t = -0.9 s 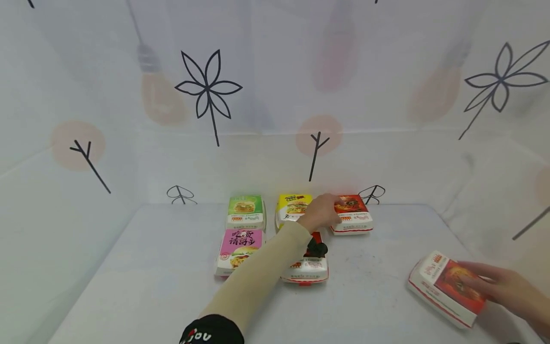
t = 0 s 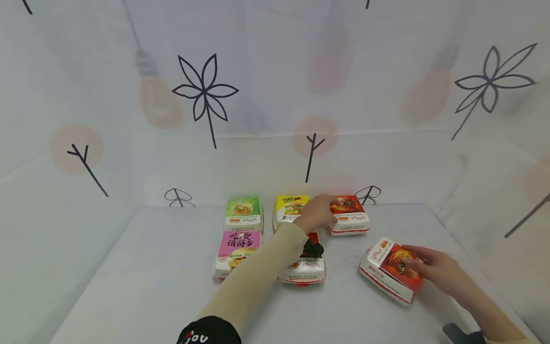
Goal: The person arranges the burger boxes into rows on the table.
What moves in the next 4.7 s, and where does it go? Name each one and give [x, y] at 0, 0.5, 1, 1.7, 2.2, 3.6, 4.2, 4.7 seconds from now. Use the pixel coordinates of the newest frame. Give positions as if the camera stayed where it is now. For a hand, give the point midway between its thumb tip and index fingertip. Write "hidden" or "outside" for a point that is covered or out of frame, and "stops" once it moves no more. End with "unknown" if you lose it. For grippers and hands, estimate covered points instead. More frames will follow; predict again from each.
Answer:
red and white burger box: [393, 269] [374, 264] [372, 264] [369, 263] [369, 262] [370, 259] [369, 262] [370, 265]
left hand: [348, 215] [351, 213] [360, 246] [367, 258] [365, 257] [365, 256] [361, 256] [364, 263]
right hand: [412, 254] [392, 249] unknown

